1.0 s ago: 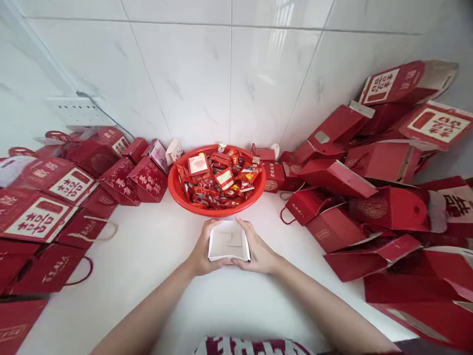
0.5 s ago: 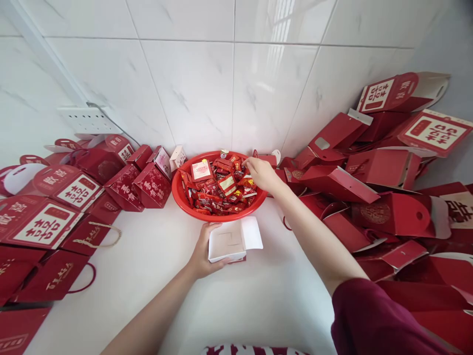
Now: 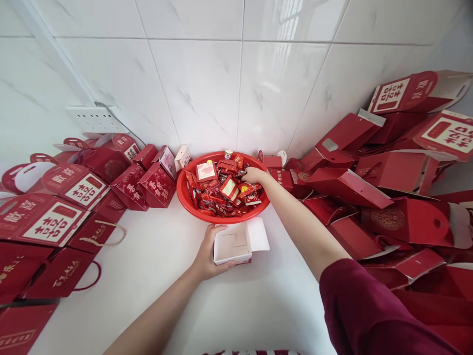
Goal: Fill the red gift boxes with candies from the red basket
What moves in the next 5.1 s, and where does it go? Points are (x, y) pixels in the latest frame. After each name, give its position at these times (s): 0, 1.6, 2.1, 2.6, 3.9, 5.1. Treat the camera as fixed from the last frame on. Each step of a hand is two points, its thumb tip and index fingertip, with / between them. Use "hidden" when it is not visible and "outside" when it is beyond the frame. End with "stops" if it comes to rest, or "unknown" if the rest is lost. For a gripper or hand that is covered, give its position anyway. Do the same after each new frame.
red gift box with rounded handles and white interior: (234, 245) (238, 250) (242, 252) (240, 251) stops
left hand: (235, 263)/(227, 228) (239, 276)/(227, 234) (243, 280)/(234, 234) (241, 277)/(234, 233) stops

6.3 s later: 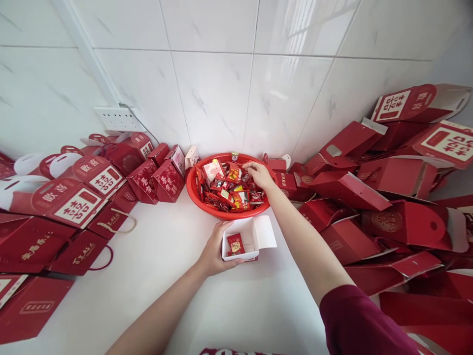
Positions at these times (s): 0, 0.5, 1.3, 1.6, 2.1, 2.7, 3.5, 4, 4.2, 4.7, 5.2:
red gift box with rounded handles and white interior: (241, 241) (240, 240) (241, 240) (242, 239) (243, 240) (243, 244) (242, 248) (244, 250) (247, 251) (247, 252) (243, 275)
pink and white candy packet: hidden hidden hidden (245, 175) (255, 173) (259, 199) hidden hidden hidden hidden hidden
left hand: (242, 261)/(234, 222) (241, 259)/(234, 220) (242, 258)/(234, 220) (243, 257)/(234, 220) (243, 264)/(234, 224) (243, 268)/(234, 223) (209, 230)/(213, 230) (213, 250)/(214, 241) (218, 268)/(220, 244) (236, 260)/(235, 244) (246, 286)/(237, 244)
right hand: (248, 167)/(242, 166) (236, 168)/(238, 167) (235, 169)/(235, 168) (239, 175)/(236, 174) (253, 173)/(249, 177) (256, 203)/(256, 207) unknown

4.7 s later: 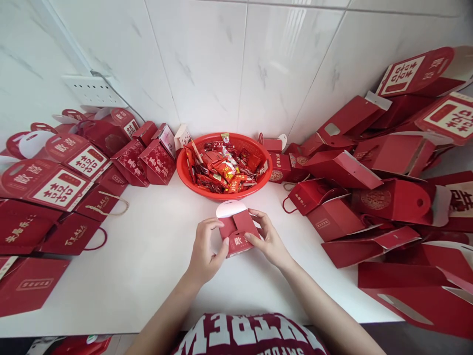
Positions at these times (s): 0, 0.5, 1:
red gift box with rounded handles and white interior: (236, 232) (232, 253) (230, 256)
left hand: (226, 239)/(225, 225) (234, 262)/(225, 224) (245, 281)/(240, 240)
right hand: (247, 232)/(249, 213) (242, 240)/(239, 222) (250, 243)/(239, 232)

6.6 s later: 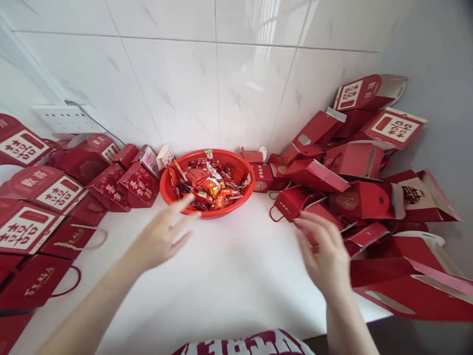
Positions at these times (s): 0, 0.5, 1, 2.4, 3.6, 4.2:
red gift box with slot window and fold-over lid: (405, 288) (406, 284) hidden (232, 263) (205, 238) (213, 235)
red floral gift box: hidden (349, 246) hidden (328, 246) stops
long red candy packet with white end: hidden hidden hidden hidden (213, 186) (227, 170)
left hand: (188, 231)/(202, 214) (203, 257)/(213, 247) (205, 259)/(213, 250) (224, 276)/(227, 238) (194, 251)/(206, 226) (202, 245)/(211, 225)
right hand: (300, 234)/(297, 223) (416, 289)/(448, 271) unknown

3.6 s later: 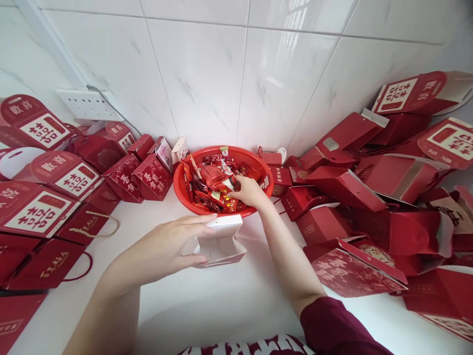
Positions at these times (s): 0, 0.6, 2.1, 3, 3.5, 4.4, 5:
red gift box with slot window and fold-over lid: (220, 244) (228, 241) (229, 254) (228, 248) (229, 242) (232, 237) (235, 239)
long red candy packet with white end: (228, 184) (248, 170) hidden hidden hidden hidden hidden
small red candy packet: hidden hidden hidden hidden hidden (234, 180) (229, 241)
left hand: (207, 257)/(221, 230) (216, 251)/(226, 229) (227, 248)/(234, 231) (224, 244)/(235, 226) (224, 244)/(238, 224) (223, 241)/(236, 225) (227, 258)/(241, 230)
right hand: (229, 194)/(231, 183) (241, 177)/(244, 170) (222, 238)/(214, 234) (254, 188)/(253, 192) (229, 211)/(231, 186) (232, 183)/(233, 173) (242, 166)/(236, 166)

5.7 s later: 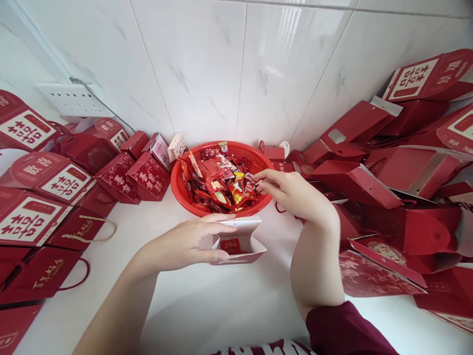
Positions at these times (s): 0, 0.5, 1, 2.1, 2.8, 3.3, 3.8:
red gift box with slot window and fold-over lid: (239, 243) (240, 255) (235, 239) (237, 245) (234, 249) (232, 259) hidden
left hand: (230, 257)/(243, 230) (234, 286)/(250, 241) (229, 261)/(239, 225) (233, 262)/(247, 231) (222, 242)/(228, 198) (222, 250)/(228, 247) unknown
right hand: (263, 183)/(252, 181) (224, 195)/(215, 197) (230, 179)/(222, 179) (257, 229)/(244, 225) (257, 233)/(245, 203) (248, 242)/(236, 240) (257, 227)/(246, 217)

